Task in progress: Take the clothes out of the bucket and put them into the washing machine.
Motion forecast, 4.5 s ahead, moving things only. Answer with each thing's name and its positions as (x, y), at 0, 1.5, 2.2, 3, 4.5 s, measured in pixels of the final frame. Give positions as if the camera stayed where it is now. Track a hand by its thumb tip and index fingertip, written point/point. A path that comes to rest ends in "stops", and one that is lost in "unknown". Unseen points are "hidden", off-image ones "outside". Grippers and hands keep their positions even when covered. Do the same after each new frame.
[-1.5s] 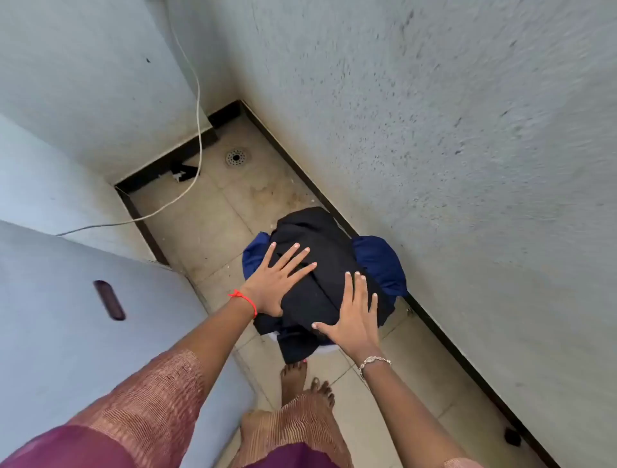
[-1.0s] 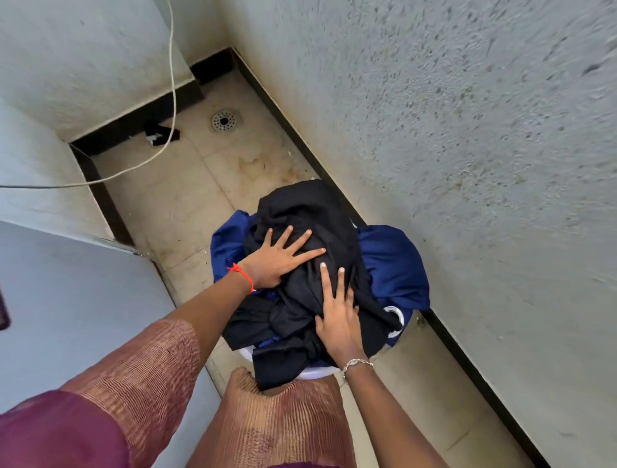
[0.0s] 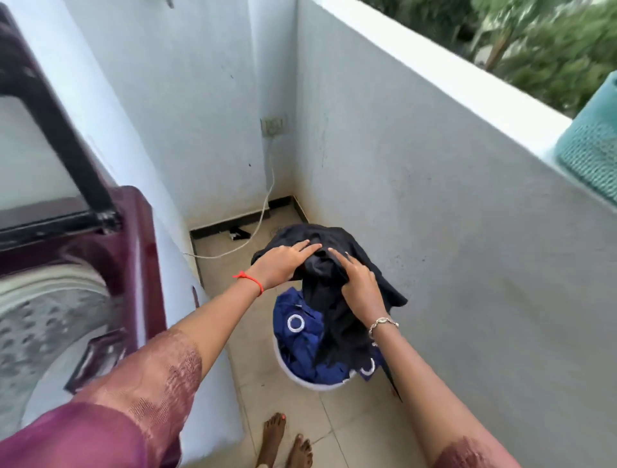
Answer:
black garment: (330, 280) outside (23, 365) (49, 388) (49, 388)
left hand: (288, 262)/(318, 240) outside outside outside/(10, 349) (303, 338)/(319, 299)
right hand: (355, 284)/(331, 244) outside (43, 345)/(27, 327) (30, 366)/(48, 348) (338, 360)/(358, 331)

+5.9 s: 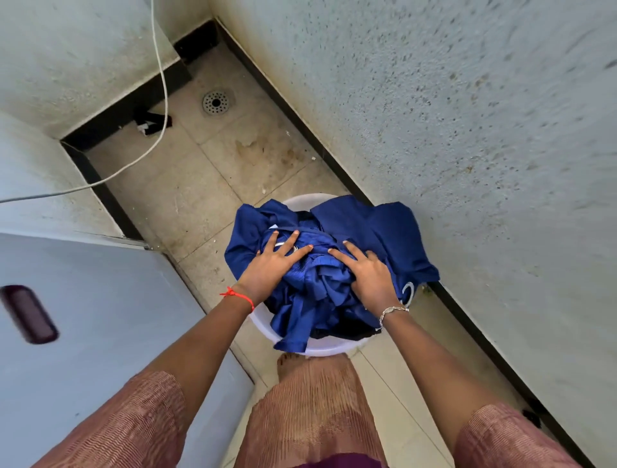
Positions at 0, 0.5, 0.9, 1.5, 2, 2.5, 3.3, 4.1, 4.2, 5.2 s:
blue curtain with eyelets: (323, 265) (318, 266) hidden hidden hidden hidden outside outside outside outside
left hand: (266, 266)/(309, 238) (218, 233)/(296, 172) unknown
right hand: (364, 274)/(332, 245) (444, 257)/(378, 190) unknown

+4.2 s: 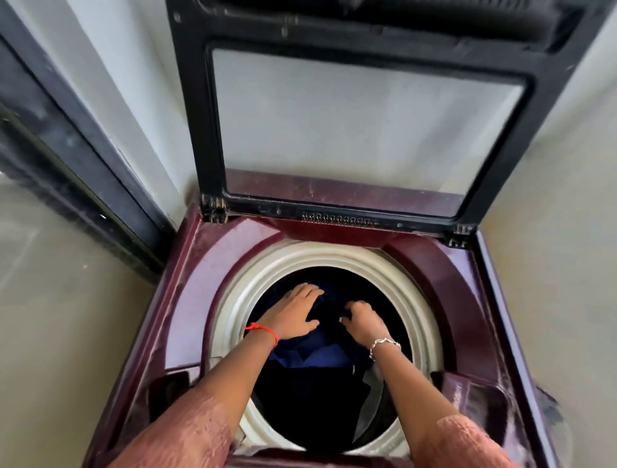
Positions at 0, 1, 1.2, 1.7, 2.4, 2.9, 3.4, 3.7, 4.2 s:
black and white clothes bundle: (499, 412) (499, 412) (499, 412) (499, 412) (499, 412) (499, 412) (507, 414) (552, 421) outside
left hand: (318, 318)/(321, 285) outside outside (596, 448)/outside (492, 395)/(520, 381) (461, 395)/(494, 380) (483, 389)/(493, 385) (525, 399)/(533, 392) outside
right hand: (341, 318)/(346, 308) outside outside outside (505, 433)/(525, 421) (478, 418)/(510, 400) (520, 441)/(512, 406) (579, 451)/(560, 411) outside

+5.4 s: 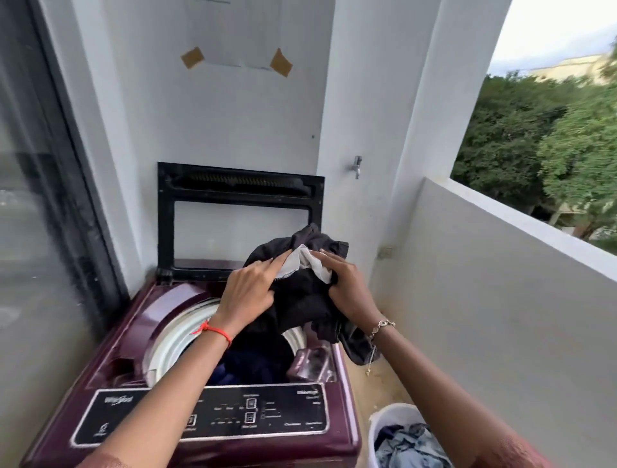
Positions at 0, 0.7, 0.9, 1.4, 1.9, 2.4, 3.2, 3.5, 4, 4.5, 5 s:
black and white clothes bundle: (304, 285) (219, 324) (220, 347) (230, 393) (230, 393) hidden hidden hidden hidden hidden hidden
light blue denim garment: (410, 448) (410, 448) (410, 448) (410, 448) (410, 448) (410, 448) (410, 448) (410, 448) (410, 448) (410, 448) (423, 438)
left hand: (256, 303)/(284, 256) (179, 341)/(205, 308) (188, 338)/(212, 312) (200, 391)/(215, 359) (241, 352)/(248, 334) (343, 351)/(351, 336) (429, 433)/(440, 410) (424, 430)/(434, 410) (404, 440)/(415, 420) outside/(407, 433) outside/(407, 452)
right hand: (341, 287)/(310, 250) (244, 320)/(230, 300) (246, 338)/(230, 320) (241, 387)/(236, 363) (264, 346)/(267, 337) (370, 357)/(369, 356) (485, 467)/(507, 449) (469, 461)/(489, 450) (428, 460)/(452, 455) outside/(432, 445) outside/(417, 458)

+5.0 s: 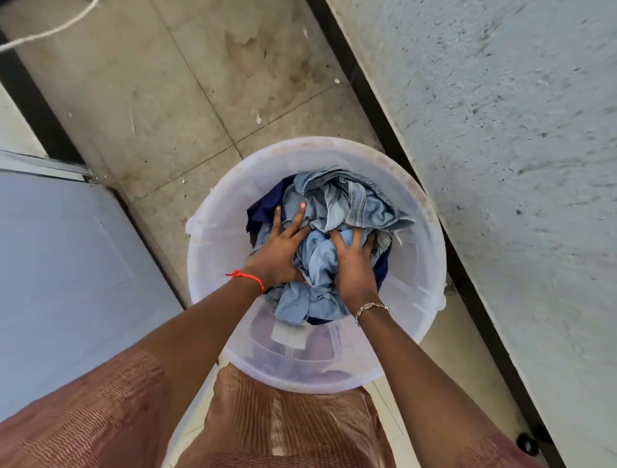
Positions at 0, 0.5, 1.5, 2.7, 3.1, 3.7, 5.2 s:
light blue denim garment: (326, 241) (327, 244) (346, 275) hidden hidden hidden hidden
left hand: (309, 279)/(312, 217) (322, 295)/(286, 231) (277, 323)/(291, 270) unknown
right hand: (353, 262)/(331, 225) (358, 276)/(344, 244) (375, 299)/(340, 258) unknown

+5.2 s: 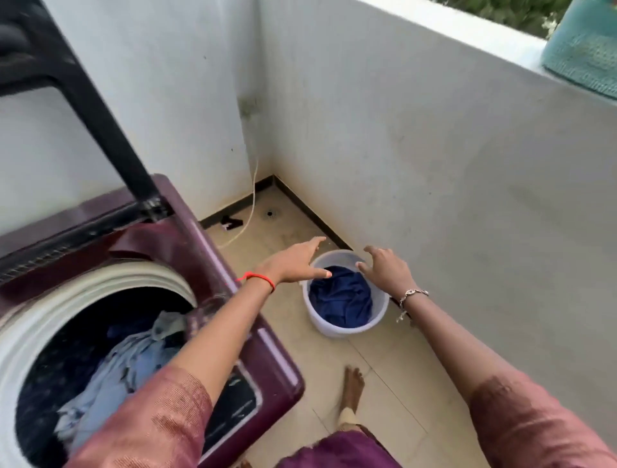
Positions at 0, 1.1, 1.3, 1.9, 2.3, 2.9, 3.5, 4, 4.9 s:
dark blue cloth: (340, 296) (340, 296) (340, 296) (340, 293) (342, 290) (356, 250) (360, 233) (206, 325) outside
left hand: (330, 274)/(322, 236) (324, 300)/(327, 272) (325, 303)/(327, 272) (327, 302)/(329, 283) (324, 296)/(331, 284) (326, 258)/(338, 238) (292, 222)/(303, 183) (54, 292)/(44, 177) outside
right hand: (359, 261)/(367, 254) (347, 315)/(352, 283) (344, 304)/(346, 274) (353, 295)/(339, 279) (358, 295)/(344, 279) (378, 255)/(355, 233) (378, 210)/(337, 177) (261, 202)/(144, 132) (40, 343)/outside

